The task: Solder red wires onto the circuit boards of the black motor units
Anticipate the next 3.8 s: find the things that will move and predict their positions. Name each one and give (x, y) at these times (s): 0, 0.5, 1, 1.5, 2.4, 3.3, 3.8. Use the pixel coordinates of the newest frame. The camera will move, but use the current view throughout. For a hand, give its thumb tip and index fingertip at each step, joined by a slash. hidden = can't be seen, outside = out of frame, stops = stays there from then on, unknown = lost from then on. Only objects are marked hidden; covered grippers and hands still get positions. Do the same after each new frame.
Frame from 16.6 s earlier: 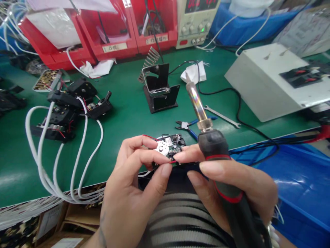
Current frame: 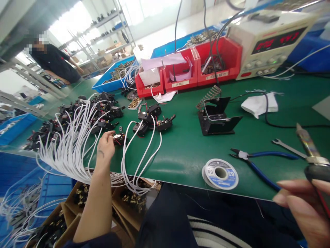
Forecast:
black and red soldering iron: hidden hidden outside (286, 199) (283, 200) (277, 198) (275, 194)
black motor unit with circuit board and white cable: (118, 139) (114, 141) (196, 163) (223, 172) stops
left hand: (118, 131)/(114, 131) (119, 134)/(111, 131) (202, 178)/(203, 157) (222, 191)/(209, 153) (209, 173)/(207, 175) (200, 167)/(208, 171) (203, 171)/(209, 175)

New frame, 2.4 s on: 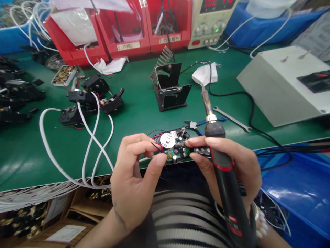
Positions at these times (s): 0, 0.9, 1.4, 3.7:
black and red soldering iron: (220, 158) (216, 158) (215, 156) (236, 180)
left hand: (160, 151)/(158, 154) (151, 147)/(157, 149) (154, 150)/(159, 154) (157, 151)/(162, 158)
right hand: (190, 156)/(202, 142) (189, 159)/(199, 142) (186, 163)/(192, 145) (252, 188)/(250, 161)

